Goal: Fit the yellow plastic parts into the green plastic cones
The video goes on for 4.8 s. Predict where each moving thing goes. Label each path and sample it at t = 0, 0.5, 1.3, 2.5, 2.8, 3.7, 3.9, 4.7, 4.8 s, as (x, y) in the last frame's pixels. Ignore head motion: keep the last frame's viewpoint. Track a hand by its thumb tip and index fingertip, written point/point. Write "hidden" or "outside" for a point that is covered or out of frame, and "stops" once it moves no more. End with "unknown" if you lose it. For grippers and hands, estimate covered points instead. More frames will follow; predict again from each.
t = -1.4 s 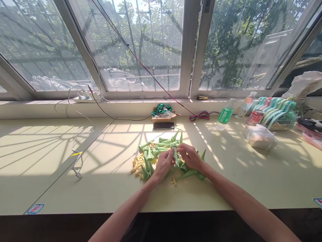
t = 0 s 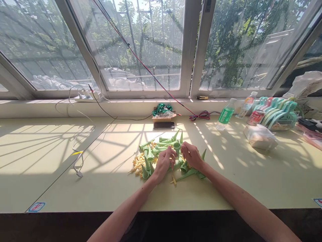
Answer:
left hand: (172, 147)/(177, 157) (173, 147)/(179, 163) (171, 147)/(179, 161) (177, 151)/(180, 147) (180, 155)/(179, 147) (181, 153)/(181, 146) (180, 154)/(181, 146) (175, 148)/(178, 160) (176, 149)/(179, 158)

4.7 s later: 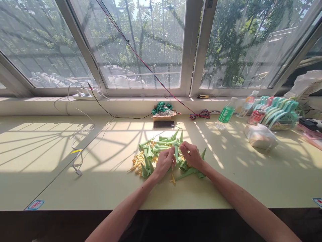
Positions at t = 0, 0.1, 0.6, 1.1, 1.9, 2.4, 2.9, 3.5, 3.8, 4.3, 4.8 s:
left hand: (175, 147)/(177, 159) (176, 148)/(179, 157) (179, 150)/(177, 158) (182, 155)/(178, 153) (169, 145)/(179, 157) (174, 148)/(177, 154) (178, 151)/(180, 148) (182, 155)/(183, 146) (182, 153)/(180, 146) (180, 153)/(182, 146) (175, 147)/(173, 148)

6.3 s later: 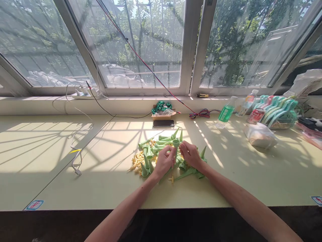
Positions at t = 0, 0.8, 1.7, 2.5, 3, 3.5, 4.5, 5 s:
green plastic cone: (176, 145) (171, 147) (174, 146) (178, 144) (176, 146) (175, 151) (177, 146) (175, 145)
left hand: (177, 149)/(176, 156) (168, 143)/(173, 162) (173, 146)/(177, 147) (180, 153)/(179, 144) (174, 146)/(176, 155) (175, 146)/(177, 151) (181, 152)/(176, 148) (172, 145)/(178, 155)
right hand: (181, 144)/(183, 153) (176, 150)/(175, 149) (178, 147)/(178, 151) (182, 142)/(184, 152) (182, 145)/(182, 151) (179, 148)/(178, 150) (182, 144)/(184, 152) (180, 147)/(179, 150)

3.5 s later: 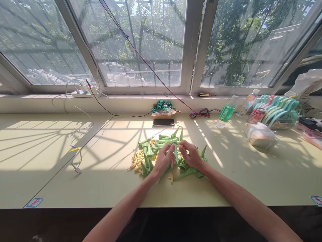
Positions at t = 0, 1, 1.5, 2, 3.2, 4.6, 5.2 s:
green plastic cone: (176, 151) (177, 145) (175, 145) (174, 145) (178, 143) (178, 148) (176, 144)
left hand: (175, 146)/(177, 150) (181, 151)/(177, 147) (172, 144)/(178, 154) (174, 144)/(175, 151) (181, 152)/(179, 144) (181, 151)/(178, 144) (171, 144)/(175, 150)
right hand: (179, 147)/(179, 149) (182, 143)/(184, 152) (180, 146)/(180, 149) (178, 149)/(177, 149) (182, 143)/(182, 152) (182, 144)/(186, 153) (181, 145)/(181, 149)

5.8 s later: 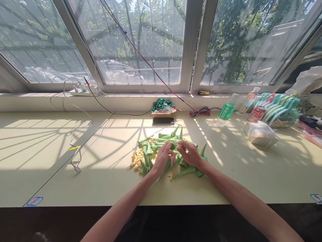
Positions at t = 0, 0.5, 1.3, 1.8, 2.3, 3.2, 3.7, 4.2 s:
left hand: (173, 143)/(172, 150) (178, 148)/(179, 143) (180, 149)/(178, 142) (179, 149)/(178, 141) (178, 149)/(178, 142) (176, 146)/(177, 146) (180, 150)/(177, 143) (172, 143)/(175, 151)
right hand: (177, 147)/(177, 149) (181, 143)/(184, 152) (181, 142)/(182, 148) (180, 142)/(182, 148) (180, 142)/(184, 151) (180, 144)/(182, 149) (183, 142)/(185, 151) (181, 143)/(182, 149)

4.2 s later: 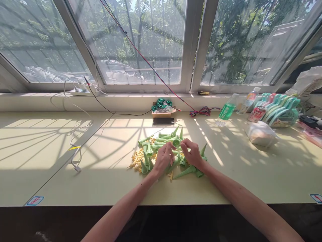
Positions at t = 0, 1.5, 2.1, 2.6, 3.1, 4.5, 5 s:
left hand: (172, 143)/(175, 151) (180, 149)/(179, 142) (177, 146)/(178, 141) (179, 147)/(180, 142) (178, 147)/(177, 141) (173, 143)/(174, 151) (177, 146)/(178, 148)
right hand: (181, 144)/(182, 149) (181, 142)/(185, 151) (175, 150)/(182, 153) (175, 149)/(180, 152) (181, 142)/(184, 150) stops

